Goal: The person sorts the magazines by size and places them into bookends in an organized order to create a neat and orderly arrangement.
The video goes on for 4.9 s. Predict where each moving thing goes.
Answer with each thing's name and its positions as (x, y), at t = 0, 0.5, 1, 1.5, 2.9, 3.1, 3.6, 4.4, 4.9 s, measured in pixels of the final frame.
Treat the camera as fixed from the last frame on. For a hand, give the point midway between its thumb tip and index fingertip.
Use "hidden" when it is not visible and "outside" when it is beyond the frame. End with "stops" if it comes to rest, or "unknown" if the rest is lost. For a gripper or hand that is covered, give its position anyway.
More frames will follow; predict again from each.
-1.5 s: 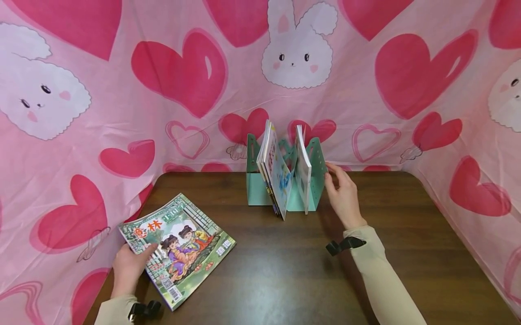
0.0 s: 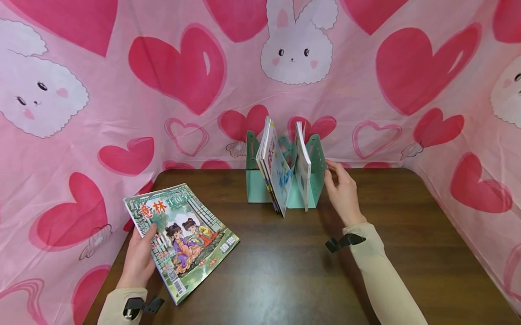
green magazine with two cartoon girls on the cover: (182, 236) (182, 229) (184, 223) (193, 214) (236, 191) (241, 187) (246, 178) (249, 162) (243, 158)
left hand: (144, 217) (150, 212) (153, 211) (169, 210) (221, 194) (227, 191) (234, 179) (240, 167) (235, 170)

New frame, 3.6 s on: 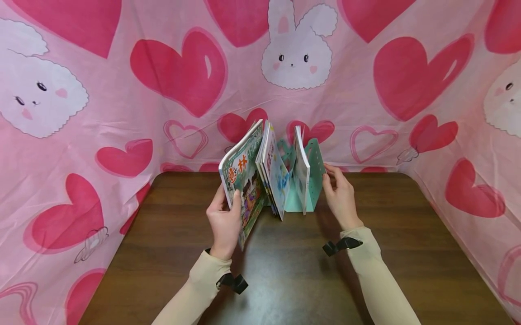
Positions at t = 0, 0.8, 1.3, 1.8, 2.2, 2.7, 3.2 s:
green magazine with two cartoon girls on the cover: (246, 181) (249, 164) (243, 161) (248, 155) (248, 154) (249, 155) hidden
left hand: (234, 182) (240, 170) (235, 172) (242, 167) stops

